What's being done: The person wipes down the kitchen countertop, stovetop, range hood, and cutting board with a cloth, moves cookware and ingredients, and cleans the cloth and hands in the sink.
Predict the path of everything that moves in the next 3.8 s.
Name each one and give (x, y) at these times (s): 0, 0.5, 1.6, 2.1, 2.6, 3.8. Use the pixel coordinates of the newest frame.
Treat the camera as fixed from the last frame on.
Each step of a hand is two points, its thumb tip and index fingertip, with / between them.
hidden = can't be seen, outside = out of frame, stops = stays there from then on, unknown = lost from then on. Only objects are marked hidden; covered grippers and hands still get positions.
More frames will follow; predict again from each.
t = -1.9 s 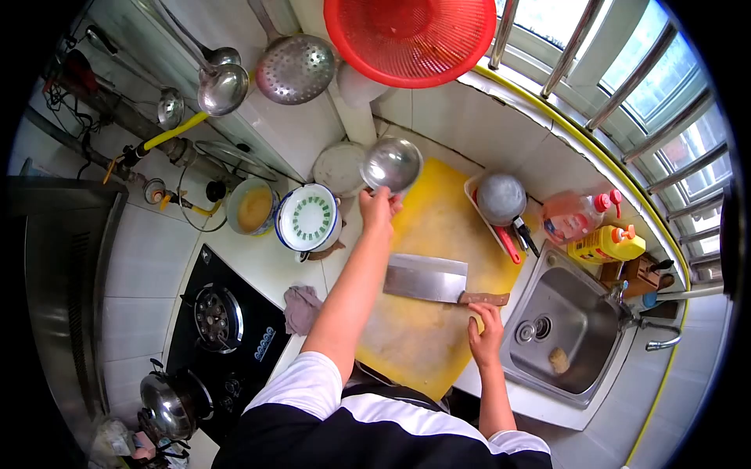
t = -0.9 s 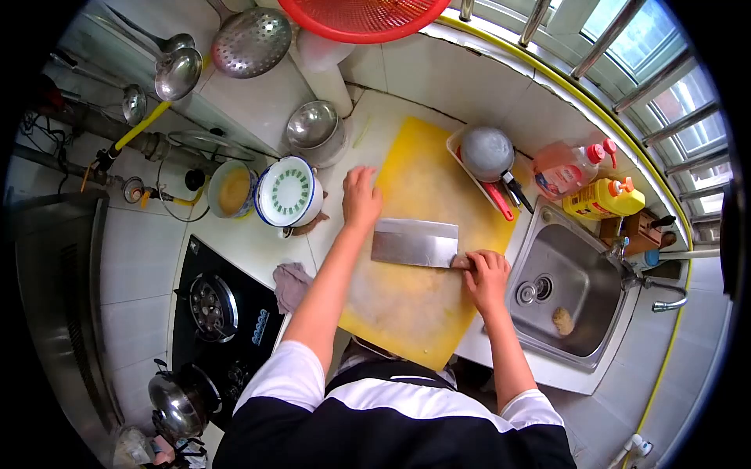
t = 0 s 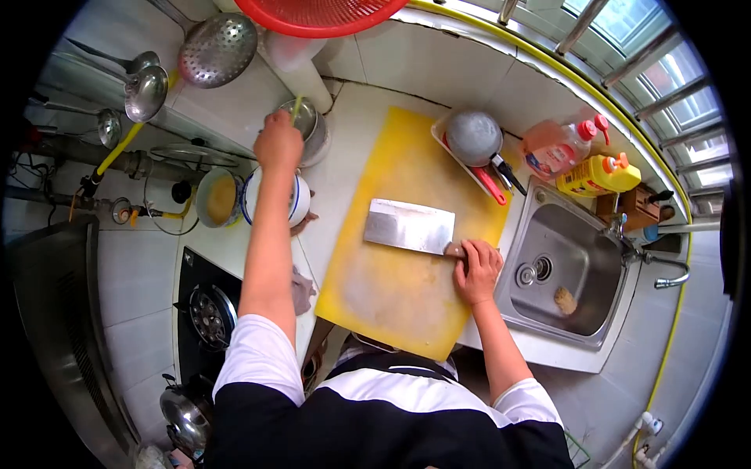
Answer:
cleaver with wooden handle: (420, 230) (418, 231) (537, 324) (578, 339) (573, 328) (456, 255)
green vegetable stalk piece: (296, 110) (301, 126) stops
grey-purple cloth: (302, 291) (292, 293) (545, 312) (544, 255) (551, 355) (344, 266)
left hand: (291, 128)/(287, 120) (285, 273)/(272, 260) (543, 313)/(557, 312) (548, 253)/(556, 241) (548, 350)/(569, 352) (342, 236)/(346, 244)
right hand: (462, 263)/(466, 243) (461, 267)/(465, 248) (512, 378)/(522, 373) (545, 384)/(544, 372) (538, 394)/(537, 380) (460, 321)/(463, 308)

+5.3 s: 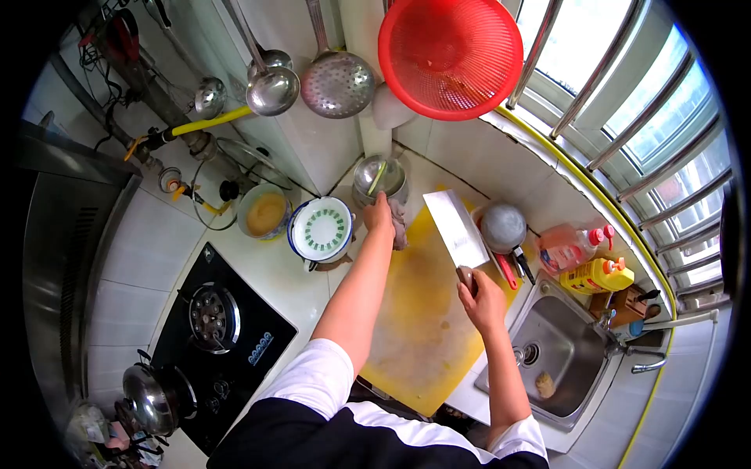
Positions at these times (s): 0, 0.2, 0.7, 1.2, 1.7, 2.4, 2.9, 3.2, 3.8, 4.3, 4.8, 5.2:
cleaver with wooden handle: (458, 234) (447, 221) (405, 199) (399, 199) stops
grey-purple cloth: (398, 224) (394, 222) (394, 222) (397, 261) (414, 248) (397, 282) (396, 328) (442, 416) (292, 289) (282, 302) stops
yellow cutting board: (425, 307) (425, 307) (425, 307) (425, 307) (425, 307) (425, 307) (425, 307) (425, 307) (434, 322) (435, 341) (432, 351) (426, 368)
clear tray with grey ladle and utensils: (502, 239) (502, 239) (502, 239) (502, 239) (502, 239) (502, 239) (502, 239) (502, 239) (502, 239) (498, 265) (492, 244) (481, 228)
left hand: (380, 190)/(386, 200) (375, 193)/(379, 200) (377, 189)/(382, 198) (392, 221)/(394, 232) (412, 257)/(418, 240) (418, 294)/(420, 288) (397, 334)/(405, 329) (433, 405)/(445, 402) (297, 299)/(297, 282) (488, 285)/(481, 289) (479, 255)/(478, 256) (474, 237)/(470, 244)
right hand: (462, 286)/(471, 276) (455, 269)/(464, 258) (416, 222)/(420, 212) (438, 267)/(438, 250) (485, 391)/(483, 383) (472, 412)/(469, 407) (436, 427)/(436, 420) (437, 417)/(426, 406) (435, 419)/(428, 411) (438, 437)/(430, 430) (429, 448)/(422, 440) (414, 464)/(408, 457)

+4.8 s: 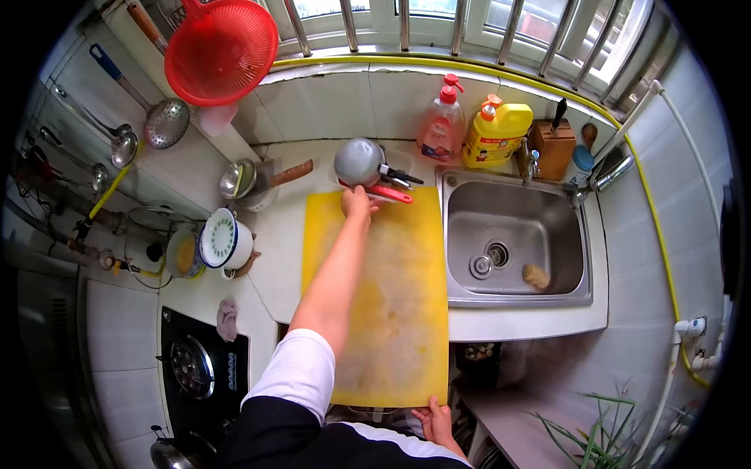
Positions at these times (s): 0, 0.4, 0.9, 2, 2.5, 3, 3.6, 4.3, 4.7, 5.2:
grey-purple cloth: (227, 318) (227, 318) (227, 318) (227, 318) (227, 318) (227, 318) (227, 318) (227, 318) (227, 318) (254, 305)
yellow cutting board: (378, 298) (381, 317) (389, 332) (596, 366) (642, 303) (635, 281) (640, 266) (630, 266) (633, 263) (637, 267)
clear tray with grey ladle and utensils: (370, 171) (351, 164) stops
left hand: (361, 186)/(364, 188) (348, 175)/(352, 183) (417, 227)/(405, 220) (644, 195)/(644, 206) (650, 157)/(654, 170) (623, 159)/(621, 168) (650, 188)/(645, 176) (506, 325)/(513, 318) (330, 329)/(334, 322) (265, 300)/(261, 287)
right hand: (434, 396)/(424, 392) (431, 421)/(423, 417) (433, 442)/(431, 434) outside (641, 426)/(635, 421) (656, 383)/(647, 385) (662, 361)/(656, 362) (648, 350)/(647, 353) (643, 341)/(644, 362) (514, 295)/(528, 283)

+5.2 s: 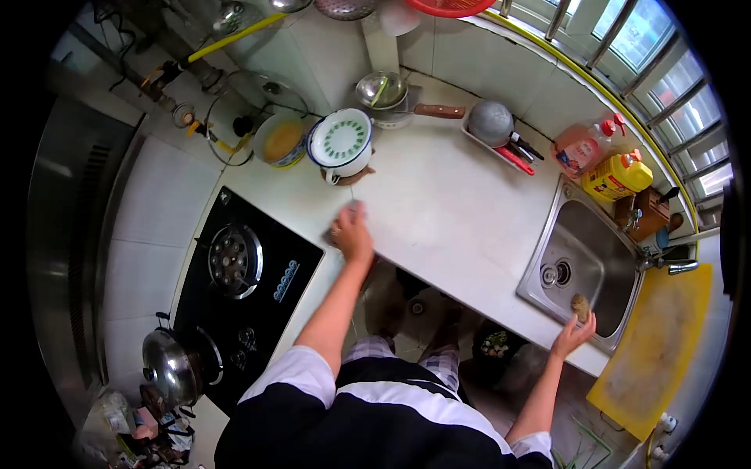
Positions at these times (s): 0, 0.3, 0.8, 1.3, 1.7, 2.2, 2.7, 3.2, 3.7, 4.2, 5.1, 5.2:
grey-purple cloth: (344, 220) (418, 194) (495, 236) (540, 201) (470, 268) (459, 268) (534, 290) (544, 321) (594, 366) (584, 259) (577, 246) (574, 238)
left hand: (359, 221)/(361, 206) (437, 200)/(448, 183) (512, 251)/(527, 234) (556, 225)/(568, 218) (479, 286)/(495, 284) (477, 283)/(496, 270) (536, 284)/(539, 276) (459, 255)/(467, 256) (482, 244)/(489, 245) (634, 228)/(645, 225) (585, 232)/(584, 235) (580, 234)/(580, 236)
right hand: (577, 316)/(591, 312) (564, 290)/(567, 288) (560, 292)/(557, 294) (560, 291)/(556, 294) (561, 291)/(558, 296) (562, 291)/(559, 295) (533, 295)/(542, 282) (540, 330)/(547, 319) (585, 368)/(598, 362) (596, 264)/(597, 256) (577, 244)/(579, 237) (579, 246)/(583, 237)

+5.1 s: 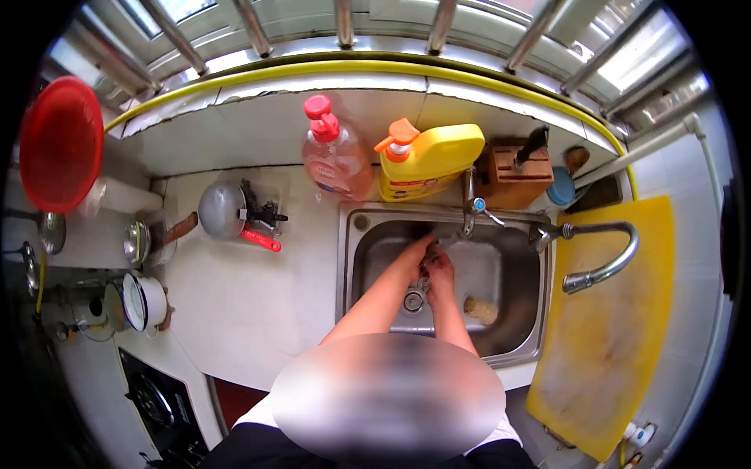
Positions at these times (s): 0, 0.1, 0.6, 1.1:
left hand: (431, 240)/(435, 240) (431, 239)/(435, 238) (435, 243)/(430, 244) (408, 237)/(408, 242)
right hand: (426, 259)/(429, 246) (427, 265)/(431, 248) (436, 241)/(424, 239) (437, 247)/(442, 246)

